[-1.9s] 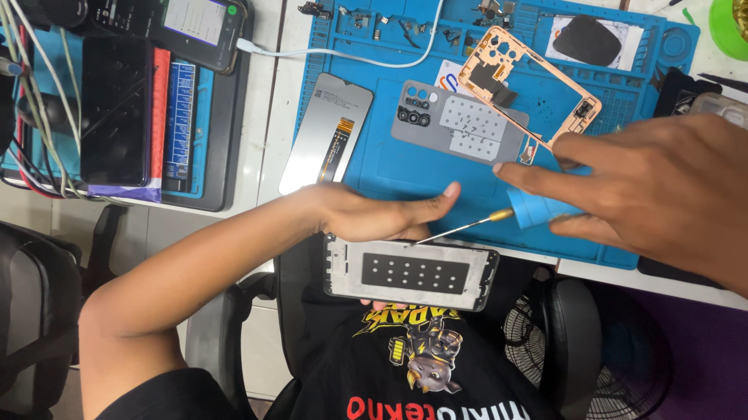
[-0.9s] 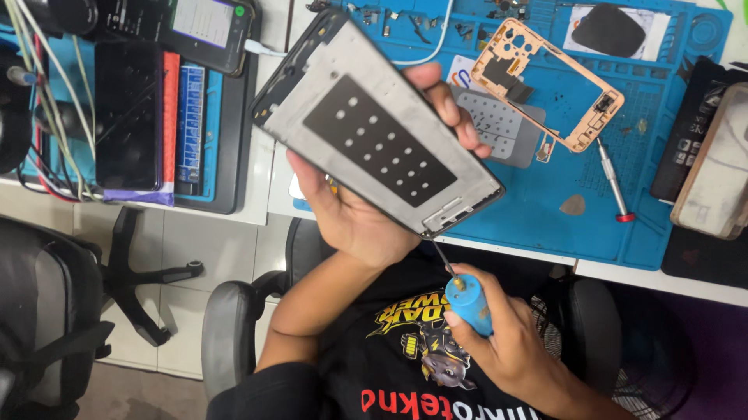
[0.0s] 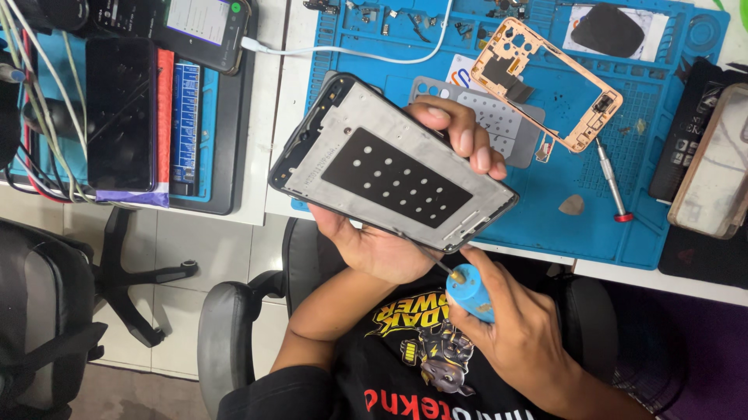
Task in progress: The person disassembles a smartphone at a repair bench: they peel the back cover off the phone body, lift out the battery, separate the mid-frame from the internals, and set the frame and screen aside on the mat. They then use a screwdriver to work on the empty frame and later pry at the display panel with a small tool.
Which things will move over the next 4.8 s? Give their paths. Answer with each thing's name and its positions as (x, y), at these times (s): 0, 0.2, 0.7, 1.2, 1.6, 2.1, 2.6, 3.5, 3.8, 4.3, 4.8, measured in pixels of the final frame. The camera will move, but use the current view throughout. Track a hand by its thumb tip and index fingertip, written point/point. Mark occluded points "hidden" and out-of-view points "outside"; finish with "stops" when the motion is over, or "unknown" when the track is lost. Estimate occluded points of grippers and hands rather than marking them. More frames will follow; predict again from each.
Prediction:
phone chassis with silver plate and dotted black patch: (390, 170) (379, 163) (373, 159) (354, 169) (355, 172) (374, 157) (406, 165) (528, 309) (470, 249) (468, 224) (466, 206)
blue rotary tool with thin metal shaft: (472, 293) (478, 291) (497, 292) (520, 286) (518, 289) (521, 287) (536, 265) (639, 391) (592, 320) (565, 187) (559, 163)
left hand: (303, 209)/(436, 148) (291, 202)/(420, 139) (286, 208)/(408, 130) (273, 237)/(383, 141) (273, 239)/(382, 142) (278, 186)/(405, 122) (316, 183)/(454, 138) (444, 295)/(540, 259) (452, 246)/(473, 179) (430, 257)/(473, 169) (436, 244)/(460, 162)
right hand: (452, 296)/(470, 247) (461, 294)/(478, 246) (480, 298)/(500, 252) (503, 280)/(524, 245) (502, 285)/(522, 248) (503, 286)/(523, 246) (514, 261)/(540, 221) (567, 365)/(610, 337) (534, 329)/(577, 301) (540, 224)/(539, 193) (530, 192)/(538, 159)

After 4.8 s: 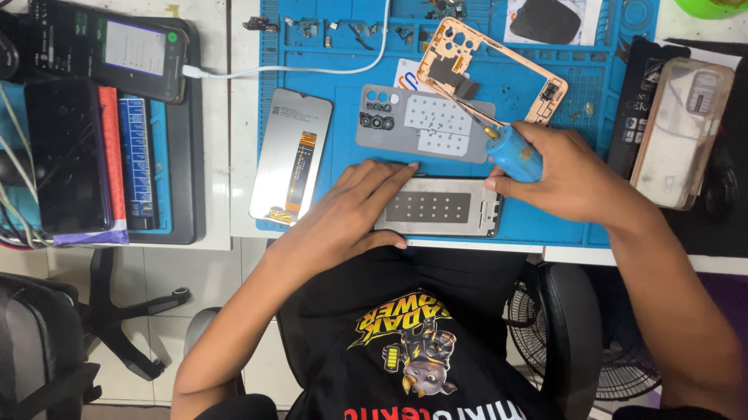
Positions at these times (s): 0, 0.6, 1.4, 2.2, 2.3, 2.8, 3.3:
blue rotary tool with thin metal shaft: (515, 154) (624, 184) (637, 159) stops
left hand: (402, 248)/(413, 166) (404, 236)/(409, 158) (401, 237)/(403, 155) (371, 237)/(375, 146) (372, 236)/(374, 145) (372, 236)/(377, 147) (371, 238)/(371, 154)
right hand: (491, 186)/(495, 153) (594, 186)/(616, 153) (619, 156)/(655, 131) (605, 154)/(670, 116) (587, 166)/(639, 125) (530, 180)/(531, 160) outside

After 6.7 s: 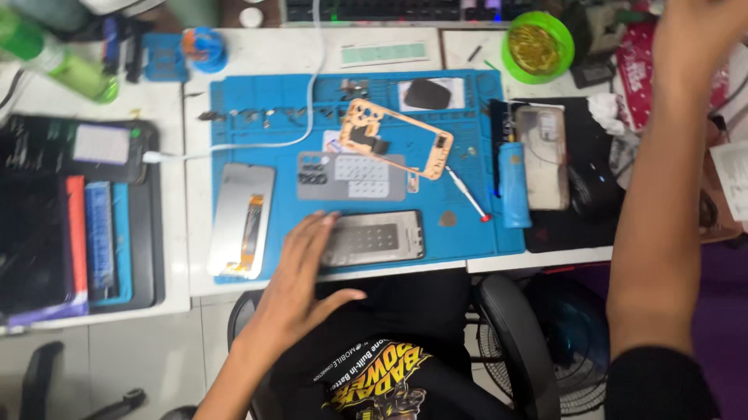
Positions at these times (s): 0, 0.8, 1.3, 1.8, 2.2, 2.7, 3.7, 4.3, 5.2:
small red and black screwdriver: hidden hidden hidden hidden (459, 238) (457, 235) (429, 228) (425, 225) (400, 220)
left hand: (354, 295)/(322, 218) (341, 272)/(305, 207) (340, 272)/(303, 205) (338, 272)/(305, 203) (335, 269)/(305, 200) (335, 271)/(303, 199) (335, 267)/(311, 201) (335, 268)/(313, 203) (333, 265)/(297, 193)

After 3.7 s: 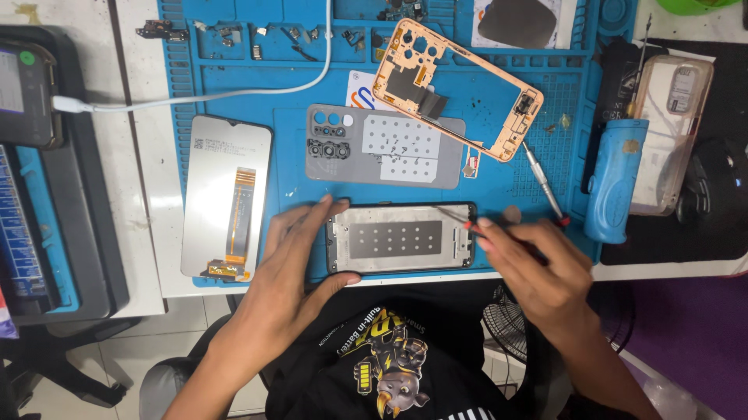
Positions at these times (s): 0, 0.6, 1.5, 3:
small red and black screwdriver: (486, 231) (480, 227) (448, 220) (362, 244)
left hand: (355, 281)/(326, 192) (356, 282)/(329, 193) (354, 282)/(306, 180) (353, 285)/(300, 175)
right hand: (481, 238)/(484, 221) (480, 241)/(478, 224) (455, 233)/(452, 212) (378, 259)/(364, 237)

